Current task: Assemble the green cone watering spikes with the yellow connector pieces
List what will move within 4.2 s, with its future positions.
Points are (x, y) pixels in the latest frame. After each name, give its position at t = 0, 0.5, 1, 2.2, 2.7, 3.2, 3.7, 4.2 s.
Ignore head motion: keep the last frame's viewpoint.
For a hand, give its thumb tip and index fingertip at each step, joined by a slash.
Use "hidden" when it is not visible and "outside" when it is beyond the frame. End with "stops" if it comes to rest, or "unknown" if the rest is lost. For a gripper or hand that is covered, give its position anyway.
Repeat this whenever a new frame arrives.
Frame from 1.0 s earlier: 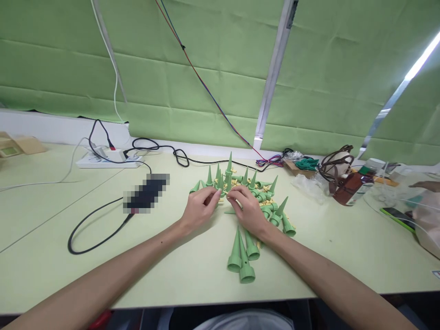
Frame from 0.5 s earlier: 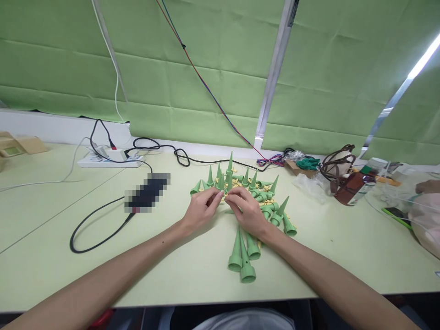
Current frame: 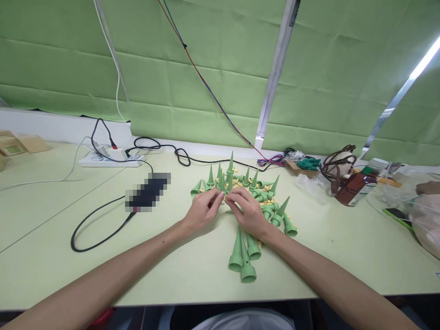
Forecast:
green cone watering spike: (222, 183) (222, 183) (222, 183) (222, 183) (221, 187) (218, 198) stops
left hand: (222, 195)/(221, 203) (223, 196)/(223, 202) (222, 196)/(222, 203) (222, 193)/(220, 191) (225, 197)/(221, 202) (225, 191)/(221, 197) stops

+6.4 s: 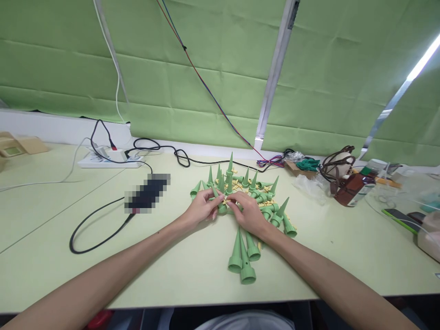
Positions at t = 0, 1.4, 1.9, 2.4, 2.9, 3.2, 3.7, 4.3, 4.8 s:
right hand: (230, 202)/(225, 203) (227, 203)/(232, 209) (227, 202)/(229, 206) (227, 202)/(230, 210) (227, 202)/(227, 205) (228, 204)/(226, 204) (226, 202)/(233, 213) (229, 203)/(228, 205) (227, 204)/(232, 211)

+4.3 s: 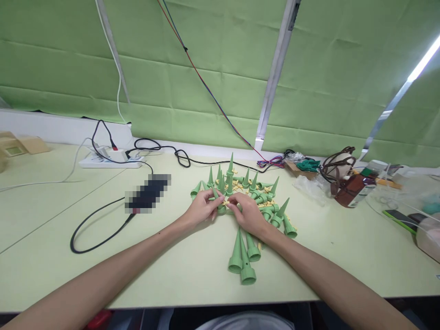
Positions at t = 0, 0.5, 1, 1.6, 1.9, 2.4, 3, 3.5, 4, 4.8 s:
right hand: (229, 204)/(228, 206) (228, 204)/(232, 212) (226, 205)/(229, 211) (221, 214)/(227, 216) (221, 213)/(227, 216) (222, 211)/(227, 215) (223, 209)/(227, 216) (221, 212)/(224, 212) (224, 209)/(227, 214) unknown

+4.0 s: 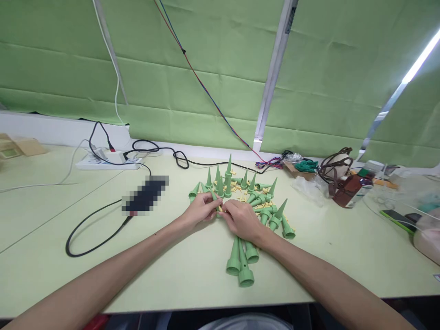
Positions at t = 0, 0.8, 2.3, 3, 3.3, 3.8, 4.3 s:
green cone watering spike: (216, 202) (217, 201) (215, 193) (210, 188) (209, 190) (211, 195) (211, 195)
left hand: (226, 198)/(217, 208) (226, 198)/(219, 208) (221, 195)/(211, 204) (216, 195)/(209, 199) (214, 193)/(208, 190) (237, 227)/(234, 233) (305, 237)/(303, 238)

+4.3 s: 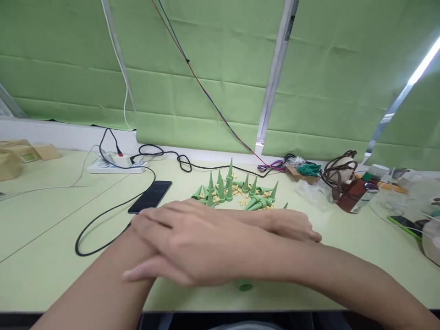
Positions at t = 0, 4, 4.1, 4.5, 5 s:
right hand: (128, 278)/(140, 248) (225, 214)/(217, 218) (239, 200)/(231, 199) (243, 197)/(237, 194) (244, 200)/(240, 193)

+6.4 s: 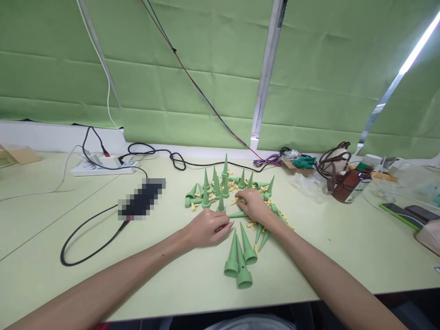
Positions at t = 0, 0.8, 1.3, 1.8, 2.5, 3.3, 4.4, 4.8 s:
small yellow connector piece: (235, 201) (238, 197) (223, 198) (223, 203) (225, 206) (227, 199) stops
left hand: (230, 224)/(220, 234) (227, 216)/(219, 226) (212, 198)/(212, 208) (215, 203)/(212, 214) (219, 206)/(216, 216) (219, 203)/(215, 214) (223, 207)/(221, 204) (222, 204)/(216, 213)
right hand: (239, 202)/(234, 199) (239, 198)/(237, 199) (231, 202)/(226, 203) (228, 207)/(223, 207) (225, 209)/(221, 208) (231, 200)/(228, 204) stops

